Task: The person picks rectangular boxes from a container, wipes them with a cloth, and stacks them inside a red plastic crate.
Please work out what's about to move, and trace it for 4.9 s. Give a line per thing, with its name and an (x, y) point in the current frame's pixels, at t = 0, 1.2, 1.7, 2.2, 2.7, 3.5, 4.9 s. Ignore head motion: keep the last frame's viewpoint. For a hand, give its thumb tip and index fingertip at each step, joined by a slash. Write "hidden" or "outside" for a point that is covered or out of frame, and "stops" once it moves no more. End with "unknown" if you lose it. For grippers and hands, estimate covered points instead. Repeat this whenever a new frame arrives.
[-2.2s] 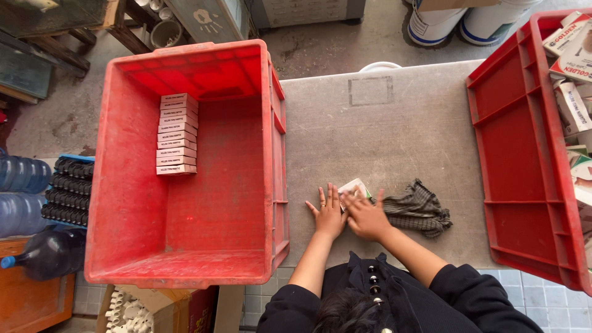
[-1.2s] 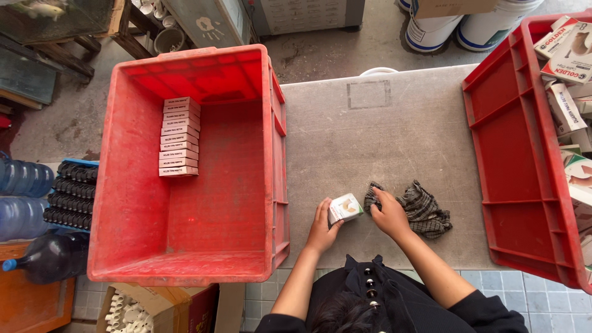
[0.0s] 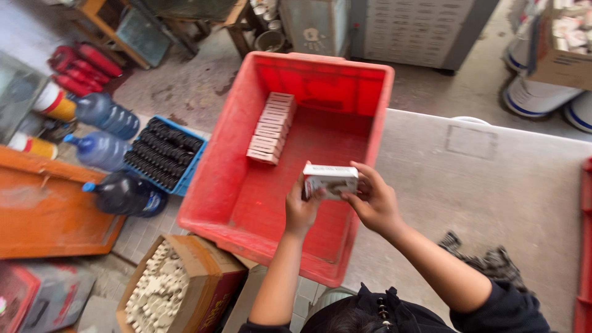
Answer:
small white printed box: (330, 181) (265, 165) (265, 166) (267, 165) (266, 166) (263, 165) hidden
left hand: (329, 192)/(311, 169) (243, 158)/(246, 165) (240, 158)/(249, 167) (240, 147)/(256, 163) (236, 144)/(254, 158) (240, 151)/(244, 169) outside
right hand: (345, 200)/(355, 167) (270, 146)/(270, 148) (276, 140)/(267, 143) (279, 126)/(273, 128) (297, 123)/(301, 137) (291, 140)/(309, 142) outside

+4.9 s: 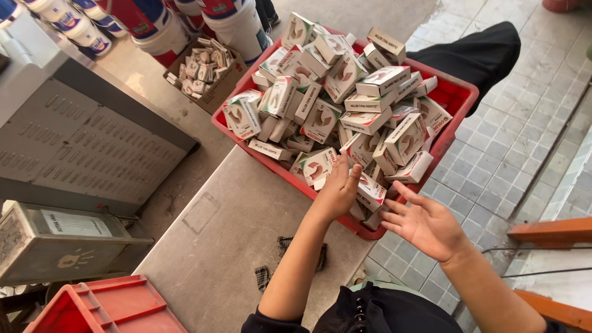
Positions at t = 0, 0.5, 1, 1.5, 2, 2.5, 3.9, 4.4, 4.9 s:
small white printed box: (368, 190) (354, 168) (225, 290) (236, 328) (246, 314) (246, 310) (246, 308) (245, 307) (243, 314)
left hand: (362, 170)/(347, 156) (354, 194)/(330, 157) (260, 305)/(209, 311) outside (254, 330)/(229, 320) stops
right hand: (409, 201)/(391, 184) (387, 204)/(387, 162) (250, 331)/(226, 300) outside/(239, 321) (255, 291)/(236, 290) outside/(236, 325) (250, 330)/(236, 311) outside/(232, 325) (250, 325)/(236, 305)

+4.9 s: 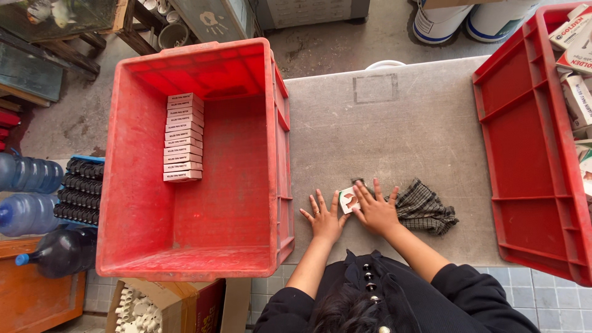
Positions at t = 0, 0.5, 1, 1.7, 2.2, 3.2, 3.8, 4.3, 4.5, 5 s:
small white printed box: (351, 199) (359, 194) (351, 190) (360, 186) stops
left hand: (350, 219)/(338, 193) (354, 207)/(347, 198) (348, 205)/(335, 185) (346, 202)/(340, 182) (347, 200)/(339, 181) (359, 214)/(338, 191) (355, 209)/(336, 185) stops
right hand: (351, 212)/(352, 188) (396, 206)/(384, 191) (364, 209)/(349, 180) (358, 216)/(340, 188) (366, 215)/(351, 183) (374, 203)/(358, 184) (352, 206)/(354, 179) (342, 211)/(336, 185) (356, 222)/(341, 201) (359, 219)/(340, 197)

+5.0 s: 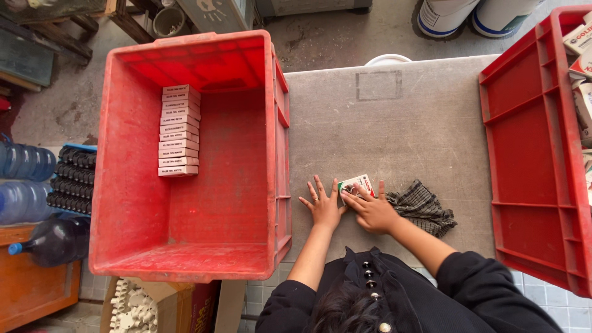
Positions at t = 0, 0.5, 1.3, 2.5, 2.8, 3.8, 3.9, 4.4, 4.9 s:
small white printed box: (355, 188) (355, 189) (354, 189) (361, 186) (356, 188) (366, 185) (365, 184) (378, 178) (373, 181)
left hand: (350, 211)/(337, 182) (348, 211)/(337, 183) (348, 211)/(337, 184) (347, 191)/(343, 184) (344, 191)/(340, 176) (354, 209)/(345, 182) (353, 210)/(350, 184) (359, 207)/(361, 178) (359, 212)/(365, 179)
right hand: (357, 219)/(339, 197) (362, 221)/(350, 198) (349, 213)/(349, 189) (348, 211)/(344, 187) (357, 204)/(364, 177) (365, 208)/(349, 184) (369, 203)/(355, 179) (375, 203)/(360, 177) (384, 201)/(383, 171)

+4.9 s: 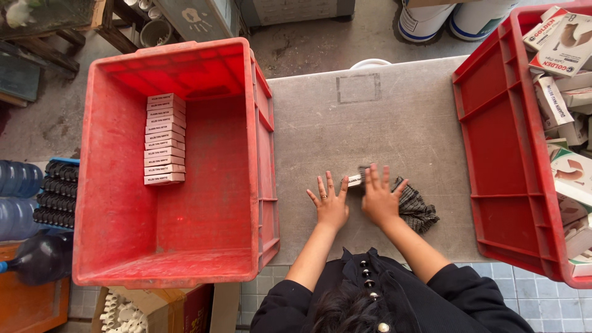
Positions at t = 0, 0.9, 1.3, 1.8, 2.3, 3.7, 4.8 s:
small white printed box: (357, 180) (348, 186) (348, 185) (349, 184) (350, 184) (338, 182) (157, 202)
dark checkered cloth: (412, 205) (408, 202) (411, 199) (413, 198) (410, 201) (421, 192) (421, 192)
left hand: (345, 211)/(349, 178) (349, 205)/(332, 182) (349, 207)/(333, 182) (348, 207)/(335, 182) (347, 206)/(335, 182) (332, 215)/(306, 175) (147, 197)/(142, 204)
right hand: (368, 199)/(366, 169) (364, 203)/(355, 175) (371, 203)/(355, 175) (379, 202)/(357, 184) (377, 216)/(359, 189) (360, 198)/(367, 171) (148, 210)/(162, 194)

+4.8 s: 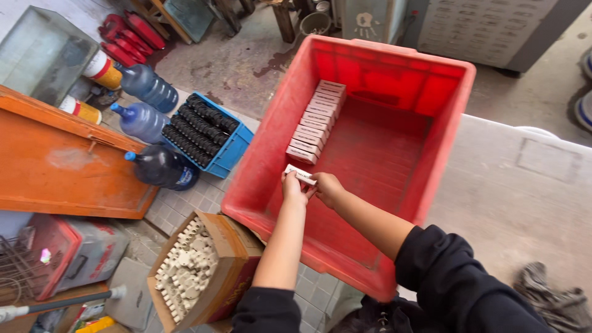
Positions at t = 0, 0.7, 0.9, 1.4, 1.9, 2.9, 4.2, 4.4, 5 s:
small white printed box: (301, 176) (300, 159) (299, 159) (299, 161) (299, 163) (300, 165) hidden hidden hidden
left hand: (295, 167)/(281, 170) (292, 155)/(293, 160) (292, 152)/(292, 158) (294, 154)/(293, 159) (294, 154)/(293, 162) (294, 164)/(287, 168) outside outside outside
right hand: (299, 180)/(308, 170) (292, 161)/(298, 165) (296, 158)/(301, 165) (314, 141)/(310, 155) (335, 135)/(336, 141) (347, 152)/(343, 152) outside outside outside

